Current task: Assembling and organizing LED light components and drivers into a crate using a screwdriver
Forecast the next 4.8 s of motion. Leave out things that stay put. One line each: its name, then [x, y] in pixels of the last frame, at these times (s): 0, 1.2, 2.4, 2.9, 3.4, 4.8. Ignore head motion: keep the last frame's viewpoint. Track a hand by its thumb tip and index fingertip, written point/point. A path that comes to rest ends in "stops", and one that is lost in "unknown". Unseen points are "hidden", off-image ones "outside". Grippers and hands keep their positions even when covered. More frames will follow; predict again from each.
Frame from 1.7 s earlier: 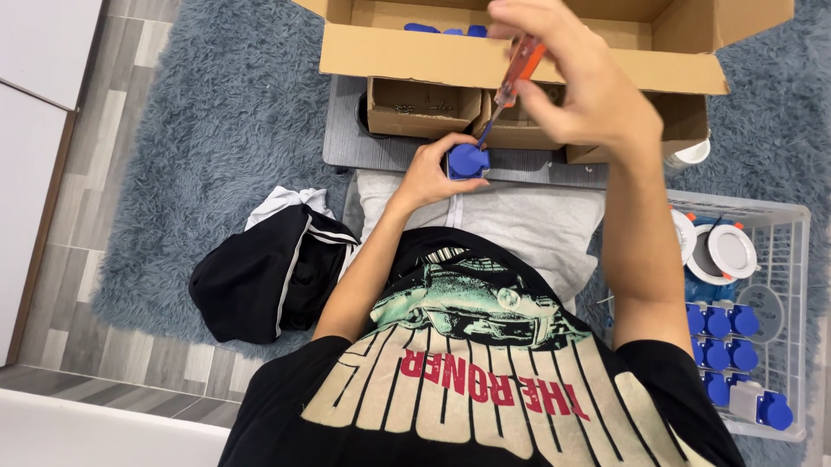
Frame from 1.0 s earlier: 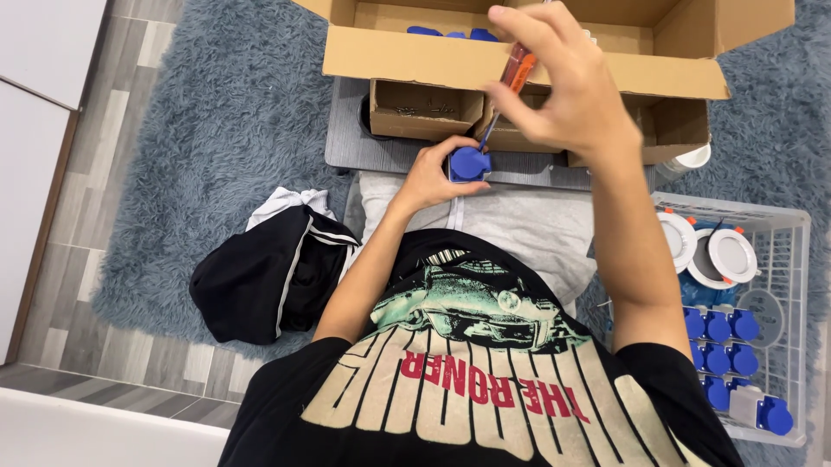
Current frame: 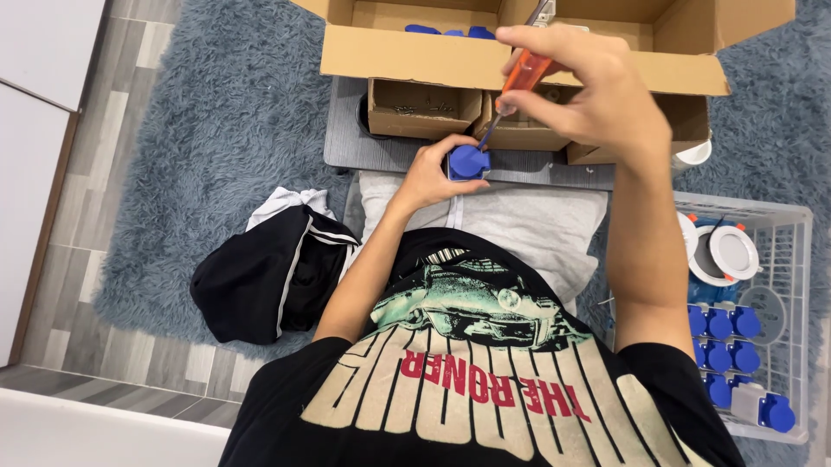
orange-handled screwdriver: [512, 95] [510, 97] [512, 91] [498, 100] [509, 107] [575, 142]
left hand: [484, 188]/[477, 148] [483, 187]/[477, 148] [490, 183]/[470, 150] [478, 188]/[464, 139] [486, 185]/[459, 138] [441, 145]/[442, 136]
right hand: [506, 104]/[501, 36] [521, 113]/[510, 28] [524, 86]/[568, 51] [498, 102]/[529, 68] [513, 101]/[542, 63] [626, 139]/[681, 118]

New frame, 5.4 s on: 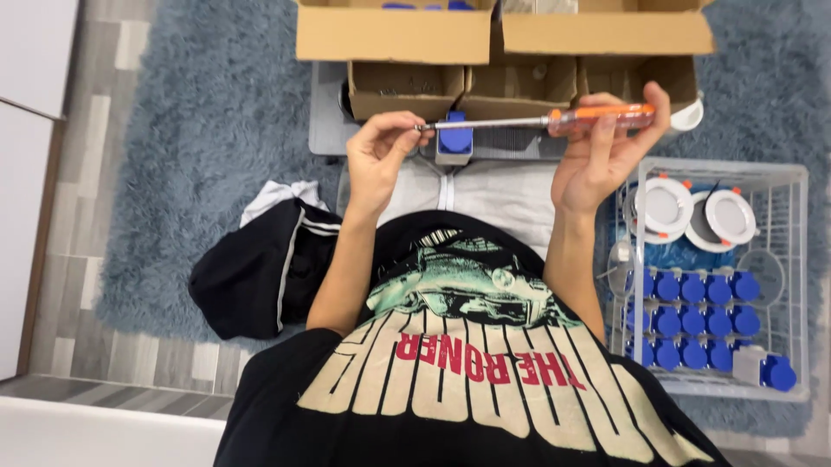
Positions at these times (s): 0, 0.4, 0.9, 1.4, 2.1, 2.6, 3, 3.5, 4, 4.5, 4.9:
orange-handled screwdriver: [554, 122] [556, 128] [556, 128] [576, 105] [513, 74] [487, 67] [484, 70] [485, 69] [486, 72] stops
small dark screw: [423, 127] [423, 133] [427, 131] [465, 162] hidden hidden hidden hidden hidden hidden hidden
left hand: [416, 137]/[412, 126] [419, 137]/[422, 127] [420, 136]/[424, 125] [457, 173]/[446, 128] [466, 167]/[441, 126] [465, 166]/[441, 129] stops
right hand: [608, 115]/[655, 89] [616, 127]/[664, 102] [616, 127]/[667, 98] [614, 78]/[688, 37] [522, 49]/[534, 19] [470, 41]/[493, 28] [497, 67]/[479, 35] [454, 45]/outside [477, 62]/[483, 33] [485, 76]/[465, 20] [472, 69]/[488, 15]

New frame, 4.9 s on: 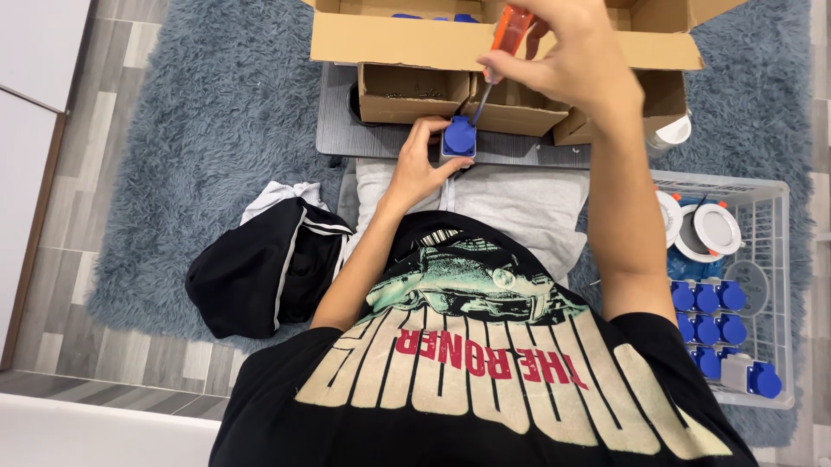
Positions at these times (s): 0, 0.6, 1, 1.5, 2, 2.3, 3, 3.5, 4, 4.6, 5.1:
orange-handled screwdriver: [496, 65] [500, 71] [499, 67] [499, 68] [499, 73] [496, 69] [496, 73] [506, 62] [483, 65] [486, 72] [539, 89]
left hand: [471, 162]/[450, 127] [472, 163]/[451, 128] [471, 163]/[450, 130] [471, 164]/[450, 129] [471, 164]/[451, 130] [471, 164]/[450, 129] [470, 164]/[450, 130] [476, 163]/[449, 130] [465, 169]/[447, 121] [471, 164]/[445, 120] [421, 130]/[400, 89]
right hand: [488, 59]/[507, 5] [504, 68]/[488, 27] [467, 48]/outside [491, 56]/outside [517, 64]/[487, 9] [484, 57]/outside [490, 75]/[495, 5] [507, 43]/outside [493, 64]/[520, 23] [493, 65]/[517, 25] [577, 80]/[621, 53]

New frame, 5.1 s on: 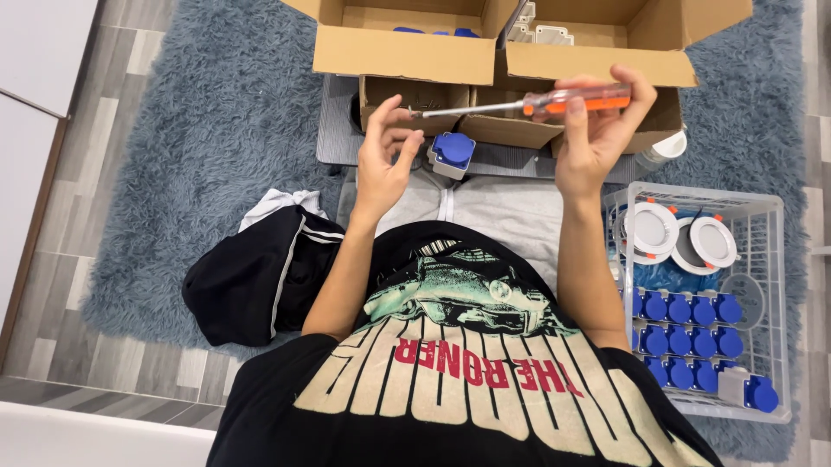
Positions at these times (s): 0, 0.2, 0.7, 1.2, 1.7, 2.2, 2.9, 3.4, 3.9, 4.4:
orange-handled screwdriver: [535, 104] [535, 113] [538, 122] [534, 131] [544, 134] [568, 122] [589, 141] [605, 87] [563, 112] [554, 93]
small dark screw: [417, 114] [418, 125] [417, 132] [414, 137] [424, 153] [454, 168] [477, 170] [508, 133] [474, 150] hidden
left hand: [419, 140]/[400, 100] [419, 140]/[419, 117] [410, 140]/[406, 133] [415, 142]/[407, 134] [430, 162]/[418, 157] [453, 175]/[439, 134] [462, 168]/[458, 135] [471, 164]/[455, 134] [457, 163]/[432, 125] [456, 163]/[424, 121]
right hand: [572, 96]/[614, 71] [576, 105]/[616, 80] [582, 116]/[623, 92] [585, 127]/[624, 101] [591, 130]/[628, 99] [618, 98]/[659, 65] [629, 134]/[681, 94] [636, 83]/[705, 18] [596, 108]/[655, 58] [584, 80]/[643, 27]

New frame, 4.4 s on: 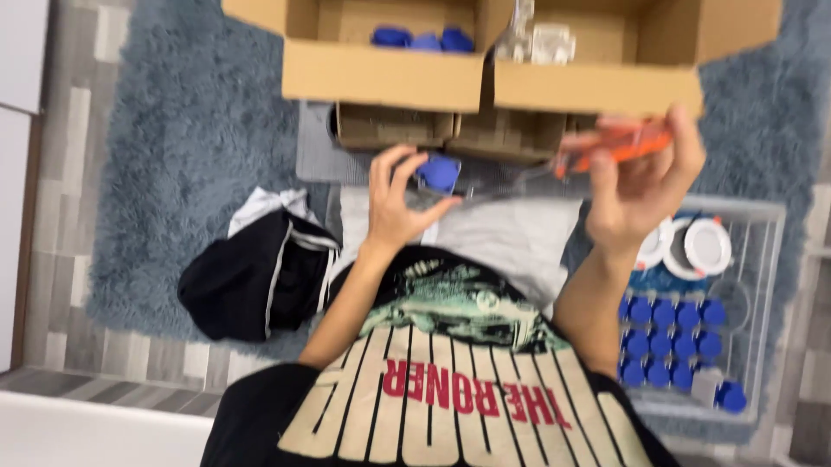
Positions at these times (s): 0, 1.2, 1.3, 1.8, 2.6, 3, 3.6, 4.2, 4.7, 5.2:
orange-handled screwdriver: [566, 163] [486, 124] [490, 127] [485, 135] stops
right hand: [601, 148]/[674, 112] [471, 110]/[493, 64] [468, 106]/[498, 59] [476, 138]/[479, 74] [476, 141]/[469, 75] [444, 119]/[466, 62] [452, 116]/[465, 74] [476, 142]/[464, 74] [462, 125]/[458, 77] [449, 119]/[466, 71]

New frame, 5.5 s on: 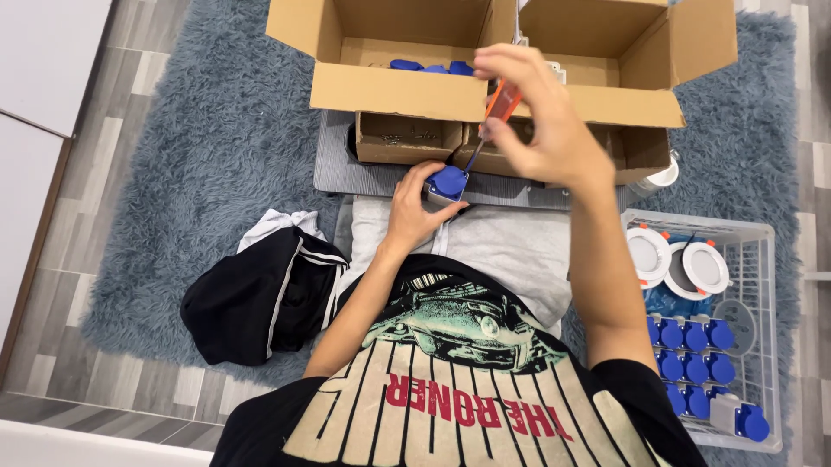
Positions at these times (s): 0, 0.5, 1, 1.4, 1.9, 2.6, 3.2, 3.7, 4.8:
orange-handled screwdriver: [491, 123] [493, 124] [492, 124] [491, 123] [494, 121] [492, 124] [492, 127] [489, 130] [462, 134]
right hand: [492, 126]/[480, 63] [467, 104]/[489, 58] [489, 133]/[484, 59] [467, 100]/[485, 53] [481, 117]/[486, 54] [480, 124]/[480, 63] [488, 129]/[486, 61] [479, 112]/[505, 51] [461, 135]/[484, 114]

